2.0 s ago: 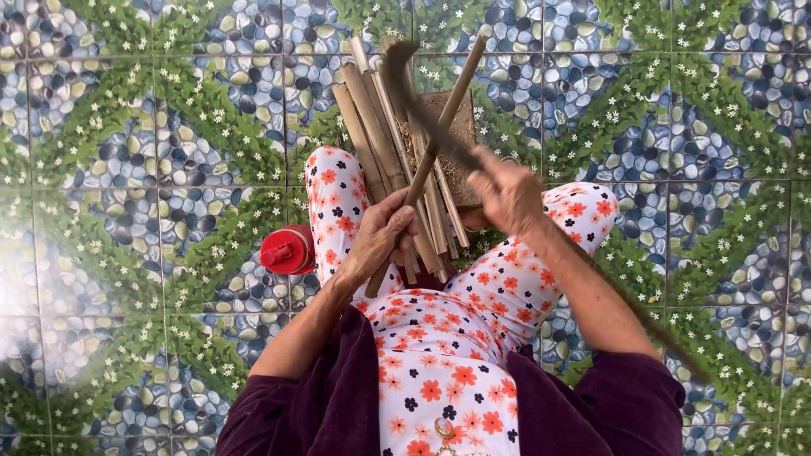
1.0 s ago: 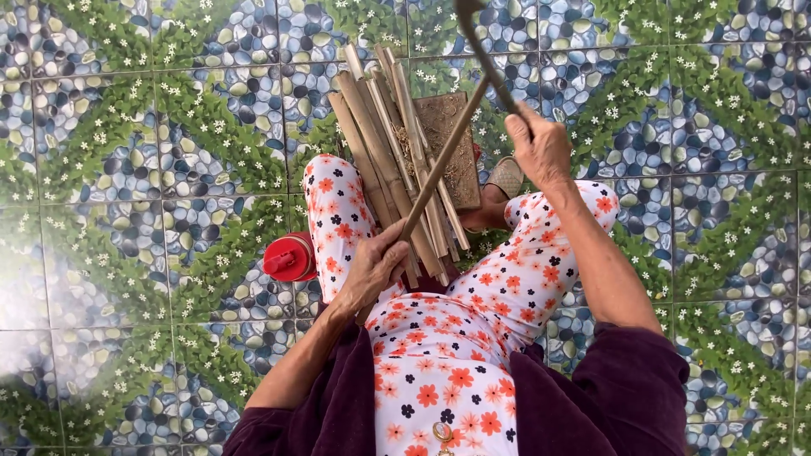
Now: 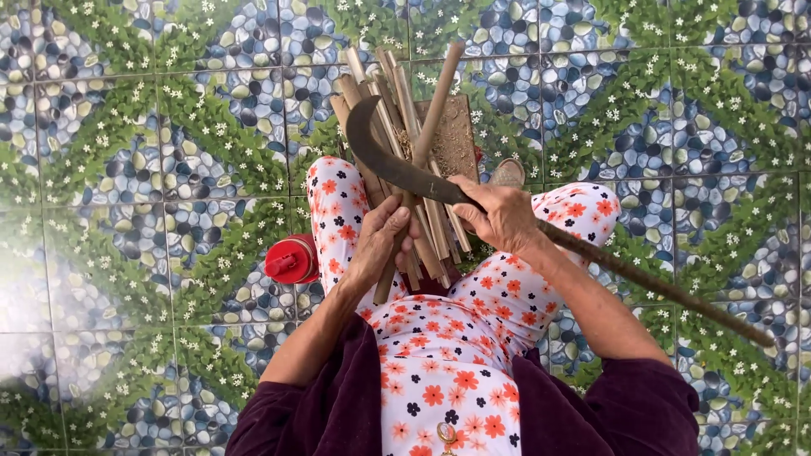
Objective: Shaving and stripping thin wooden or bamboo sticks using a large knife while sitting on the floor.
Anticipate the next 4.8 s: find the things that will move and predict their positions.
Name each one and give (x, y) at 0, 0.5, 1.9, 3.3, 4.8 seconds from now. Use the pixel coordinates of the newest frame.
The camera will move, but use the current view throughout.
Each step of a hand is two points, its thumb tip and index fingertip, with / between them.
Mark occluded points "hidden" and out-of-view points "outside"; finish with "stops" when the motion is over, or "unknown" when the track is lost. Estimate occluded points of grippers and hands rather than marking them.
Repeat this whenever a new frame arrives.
long-handled curved knife: (539, 228) (542, 227) (468, 227) (450, 255) (481, 244)
split bamboo stick: (417, 171) (412, 172) (379, 140) (394, 187) (368, 176)
left hand: (406, 212)/(421, 206) (399, 206)/(417, 203) (266, 125)/(304, 119) (325, 208)/(343, 216) (206, 187)/(248, 216)
right hand: (459, 202)/(455, 176) (459, 191)/(458, 169) (457, 177)/(440, 179) (440, 241)/(423, 229) (464, 214)/(458, 200)

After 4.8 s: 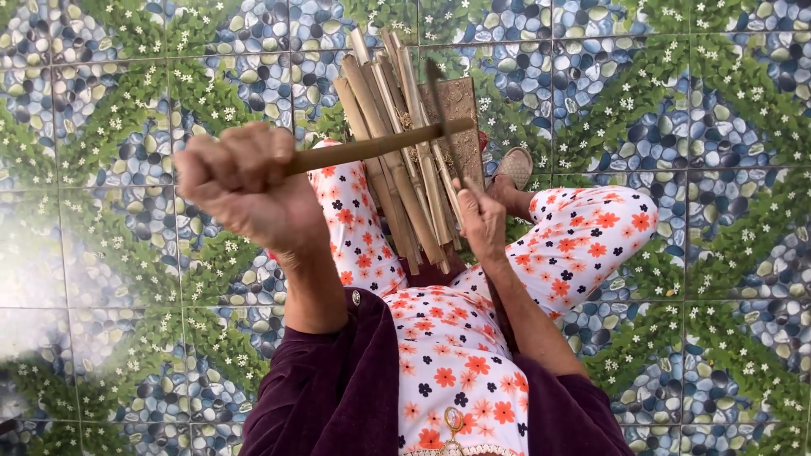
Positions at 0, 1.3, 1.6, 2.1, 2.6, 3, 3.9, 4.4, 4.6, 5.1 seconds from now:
long-handled curved knife: (479, 228) (454, 226) (468, 216) (471, 217) (462, 223) (454, 227) (456, 233) (459, 229) stops
split bamboo stick: (357, 149) (404, 138) (394, 134) (388, 130) (389, 147) (390, 149) (395, 143) (394, 143) (390, 139) (388, 143)
left hand: (193, 154)/(235, 185) (366, 146)/(354, 152) (359, 147)/(340, 147) (351, 136)/(334, 141) (352, 154)/(338, 162) (345, 159)/(331, 166) (364, 152)/(350, 157) (365, 149)/(346, 153) (357, 144)/(339, 147) (355, 151)/(340, 154)
right hand: (462, 197)/(457, 184) (437, 205)/(424, 196) (458, 192)/(445, 187) (460, 196)/(454, 187) (453, 201)/(442, 191) (445, 208)/(432, 199) (445, 214)/(431, 203) (448, 213)/(433, 206) (454, 208)/(440, 200) (448, 206)/(434, 197)

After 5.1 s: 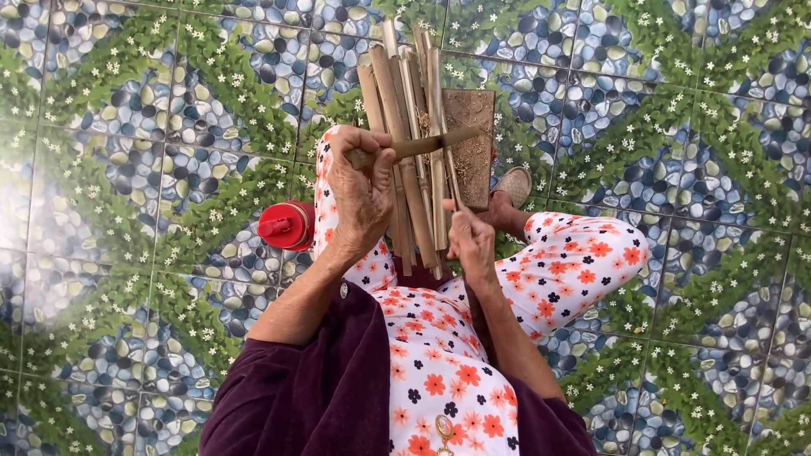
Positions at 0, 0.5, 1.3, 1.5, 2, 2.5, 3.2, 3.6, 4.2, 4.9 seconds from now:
long-handled curved knife: (465, 236) (461, 244) (473, 232) (468, 237) (468, 234) (470, 233) (507, 228) (474, 231) (483, 227) (490, 229)
split bamboo stick: (418, 146) (425, 154) (435, 172) (419, 172) (387, 163) (382, 156) (370, 174) (404, 161) (391, 168) (404, 158)
left hand: (384, 148)/(368, 149) (395, 161)/(384, 165) (413, 196)/(415, 195) (410, 179)/(417, 169) (352, 165)/(367, 161) (317, 171)/(339, 164) (316, 194)/(330, 181) (386, 179)/(391, 162) (373, 180)/(374, 173) (395, 172)/(396, 166)
right hand: (458, 218)/(444, 206) (455, 224)/(442, 208) (466, 214)/(454, 201) (463, 212)/(452, 201) (454, 209)/(459, 193) (452, 212)/(457, 196) (502, 182)/(501, 172) (463, 208)/(464, 190) (470, 198)/(469, 184) (487, 192)/(476, 183)

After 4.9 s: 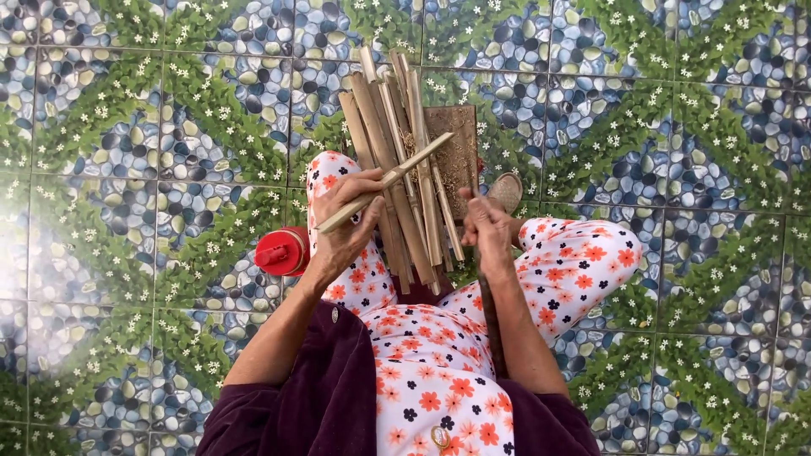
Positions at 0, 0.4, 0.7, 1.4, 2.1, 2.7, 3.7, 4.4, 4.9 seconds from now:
long-handled curved knife: (482, 238) (459, 239) (422, 258) (470, 236) (454, 242) (441, 258) (453, 248) (451, 251) (457, 237)
split bamboo stick: (389, 179) (383, 179) (384, 171) (383, 184) (396, 166) (395, 164) (401, 161) stops
left hand: (380, 193)/(382, 186) (341, 195)/(357, 192) (325, 193)/(344, 193) (315, 215)/(333, 214) (355, 153)/(362, 150) (331, 155)/(355, 151) (347, 141)/(370, 144) (356, 144)/(380, 142) (356, 142)/(381, 141)
right hand: (476, 202)/(464, 194) (447, 213)/(441, 202) (401, 246)/(402, 225) (455, 209)/(452, 193) (443, 222)/(433, 210) (426, 248)/(418, 227) (443, 230)/(429, 216) (439, 231)/(431, 214) (448, 219)/(442, 206)

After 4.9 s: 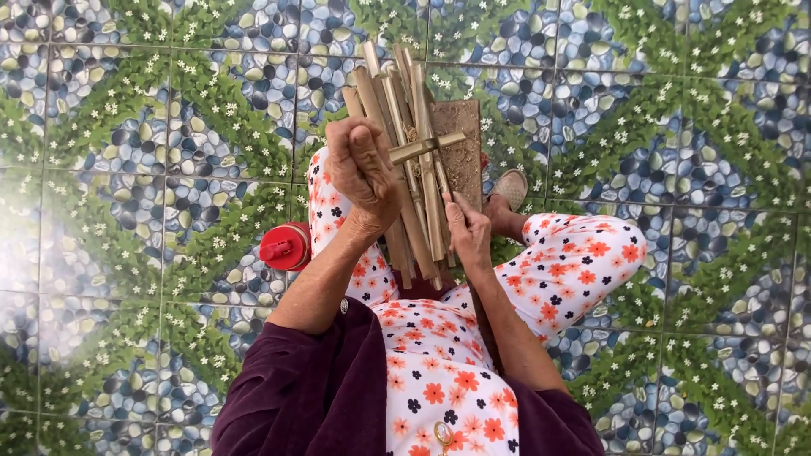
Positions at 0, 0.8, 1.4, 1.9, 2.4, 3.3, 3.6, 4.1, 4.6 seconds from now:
long-handled curved knife: (461, 231) (471, 228) (451, 242) (458, 241) (461, 239) (475, 232) (468, 237) (515, 219) (485, 227)
split bamboo stick: (408, 151) (413, 147) (394, 144) (376, 146) (380, 155) (356, 176) (361, 162) (276, 190) (324, 136)
left hand: (355, 133)/(381, 132) (380, 115)/(367, 104) (315, 129)/(346, 149) (245, 145)/(285, 173) (256, 168)/(305, 193) (244, 272)/(286, 264) (267, 221)/(291, 245) (80, 231)/(151, 244) (237, 61)/(239, 58)
right hand: (452, 213)/(446, 200) (464, 206)/(461, 193) (437, 221)/(434, 203) (443, 217)/(447, 196) (445, 221)/(444, 198) (463, 207)/(454, 188) (458, 217)/(447, 197) (509, 184)/(499, 174) (460, 217)/(461, 218)

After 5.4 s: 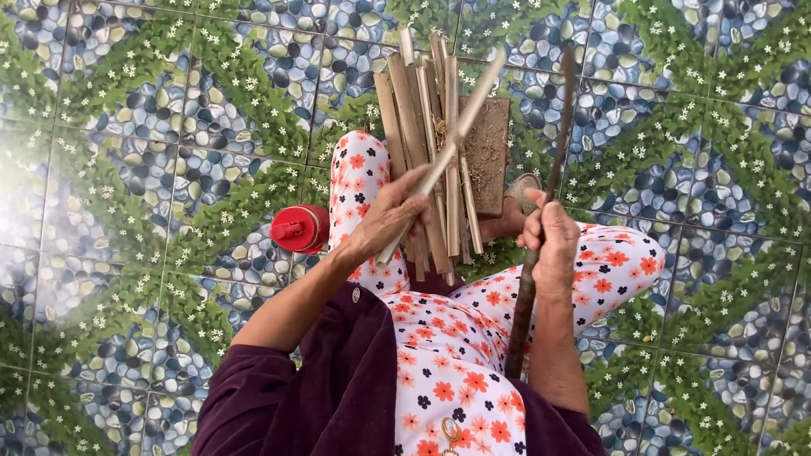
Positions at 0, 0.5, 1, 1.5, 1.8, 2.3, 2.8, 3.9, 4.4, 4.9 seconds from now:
long-handled curved knife: (540, 228) (494, 235) (491, 236) (493, 235) (494, 232) (494, 232) (499, 232) (478, 219) (484, 213) (490, 215)
split bamboo stick: (444, 157) (438, 181) (428, 155) (431, 141) (435, 136) (443, 131) (447, 121) (452, 97) (454, 94) (457, 90)
left hand: (426, 195)/(432, 169) (420, 203)/(428, 179) (386, 145)/(419, 152) (413, 151)/(417, 138) (423, 144)/(423, 131) (435, 138)/(433, 122) (444, 131)/(438, 113) (451, 97)/(441, 84) (457, 95)/(447, 85) (463, 87)/(452, 81)
right hand: (550, 205)/(527, 192) (493, 206)/(478, 201) (488, 207)/(475, 204) (481, 212)/(474, 204) (483, 216)/(477, 202) (484, 217)/(481, 202) (495, 209)/(482, 207) (477, 197)/(465, 178) (482, 184)/(466, 177) (490, 172)/(475, 168)

